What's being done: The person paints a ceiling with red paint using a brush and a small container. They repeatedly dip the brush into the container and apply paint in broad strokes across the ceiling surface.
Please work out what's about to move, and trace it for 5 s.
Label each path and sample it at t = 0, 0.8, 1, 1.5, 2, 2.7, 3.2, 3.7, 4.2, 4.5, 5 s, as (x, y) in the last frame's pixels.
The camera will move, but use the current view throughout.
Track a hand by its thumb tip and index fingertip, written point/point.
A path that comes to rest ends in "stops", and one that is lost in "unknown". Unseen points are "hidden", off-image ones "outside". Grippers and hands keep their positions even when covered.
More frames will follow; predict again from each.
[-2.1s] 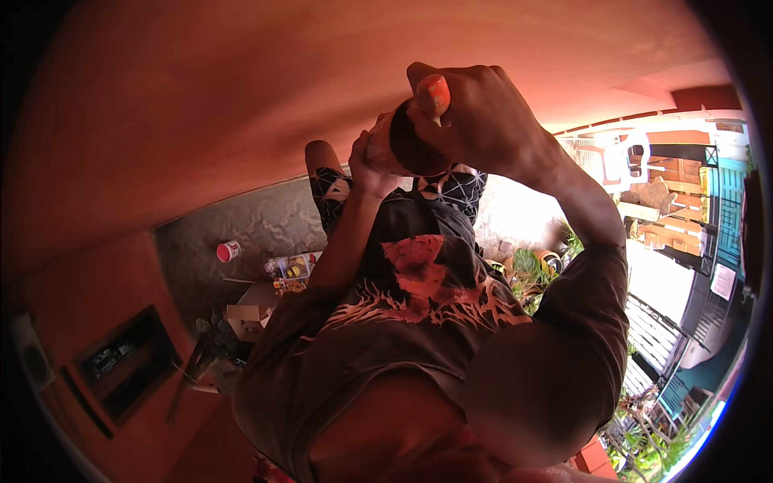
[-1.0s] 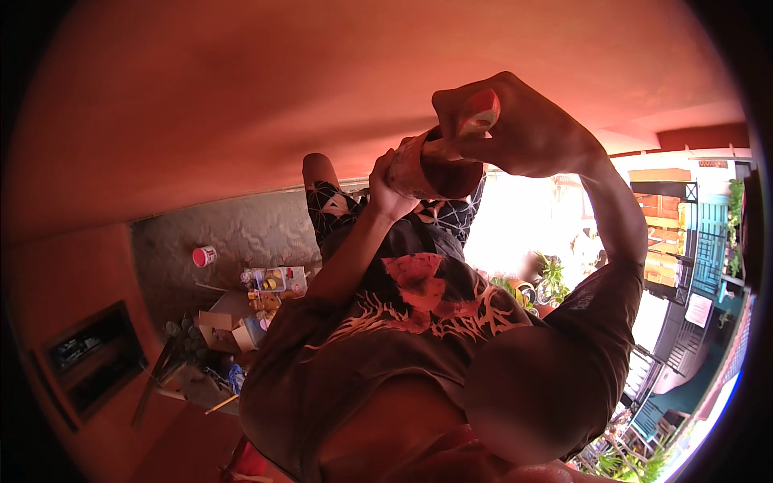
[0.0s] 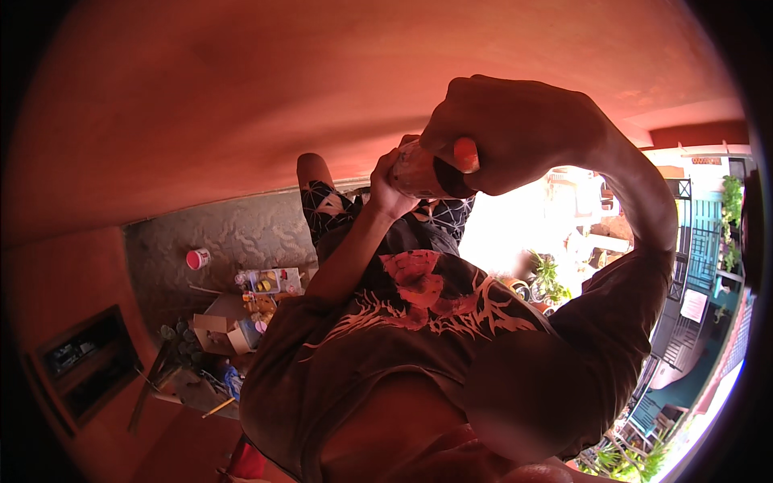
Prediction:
paintbrush with orange handle: (461, 158) (473, 102) (467, 98) (436, 82) outside outside outside outside outside (105, 52) outside
small paint cup: (423, 171) (403, 140) (396, 139) (373, 116) (324, 114) (293, 123) (298, 119) (287, 127) (285, 130) (265, 146) (272, 137)
left hand: (388, 150)/(419, 142) (352, 131)/(396, 121) (342, 128)/(386, 114) (328, 113)/(368, 98) (285, 125)/(324, 102) (261, 135)/(295, 109) (267, 132)/(303, 110) (260, 144)/(296, 117) (258, 147)/(290, 124) (243, 162)/(268, 137) (246, 152)/(273, 127)
right hand: (473, 177)/(456, 169) (509, 78)/(507, 87) (507, 76)/(503, 84) (468, 80)/(461, 72) outside outside outside outside outside (117, 54)/(98, 52) outside

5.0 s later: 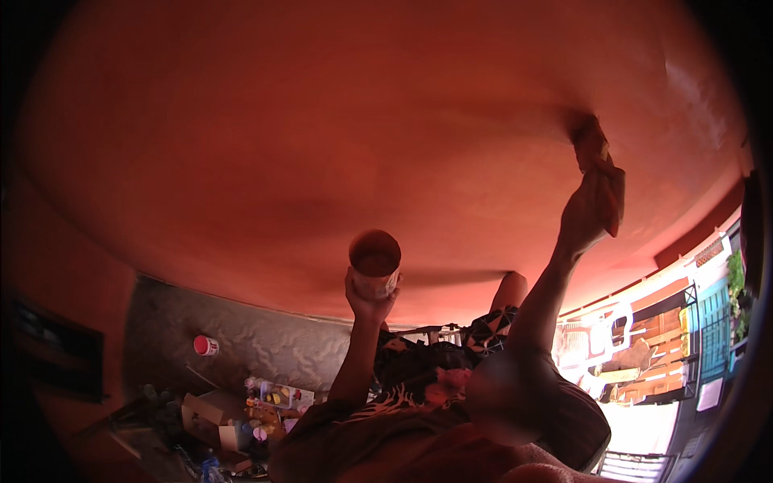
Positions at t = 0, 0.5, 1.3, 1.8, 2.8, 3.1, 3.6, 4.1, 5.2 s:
paintbrush with orange handle: (598, 163) (307, 130) (642, 196) (562, 142) (605, 178) (647, 209) (582, 171) (670, 220) (630, 187)
small paint cup: (374, 263) (362, 271) (412, 252) (416, 254) (437, 253) (430, 251) stops
left hand: (347, 268)/(376, 255) (336, 276)/(363, 262) (398, 253)/(427, 245) (401, 258)/(431, 254) (427, 247)/(456, 250) (417, 248)/(446, 251) stops
right hand: (591, 166)/(588, 159) (321, 160)/(310, 134) (637, 196)/(637, 188) (557, 162)/(562, 152) (603, 187)/(608, 181) (646, 206)/(645, 202) (577, 191)/(584, 181) (664, 212)/(664, 210) (631, 200)/(636, 193)

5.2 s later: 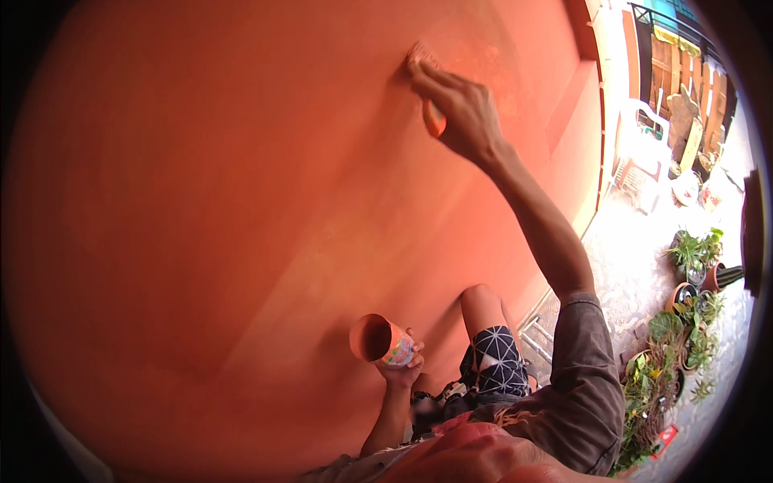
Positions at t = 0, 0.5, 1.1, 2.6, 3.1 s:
paintbrush with orange handle: (425, 82) (489, 37) (399, 135) (421, 90) (459, 51)
small paint cup: (382, 342) (385, 338) (383, 339) (389, 350) (397, 359)
left hand: (373, 348)/(396, 329) (373, 347)/(400, 325) (375, 346)/(401, 325) (375, 365)/(404, 335) (379, 369)/(401, 341)
right hand: (448, 85)/(437, 74) (487, 34)/(486, 32) (414, 130)/(411, 128) (428, 116)/(418, 100) (444, 64)/(434, 64)

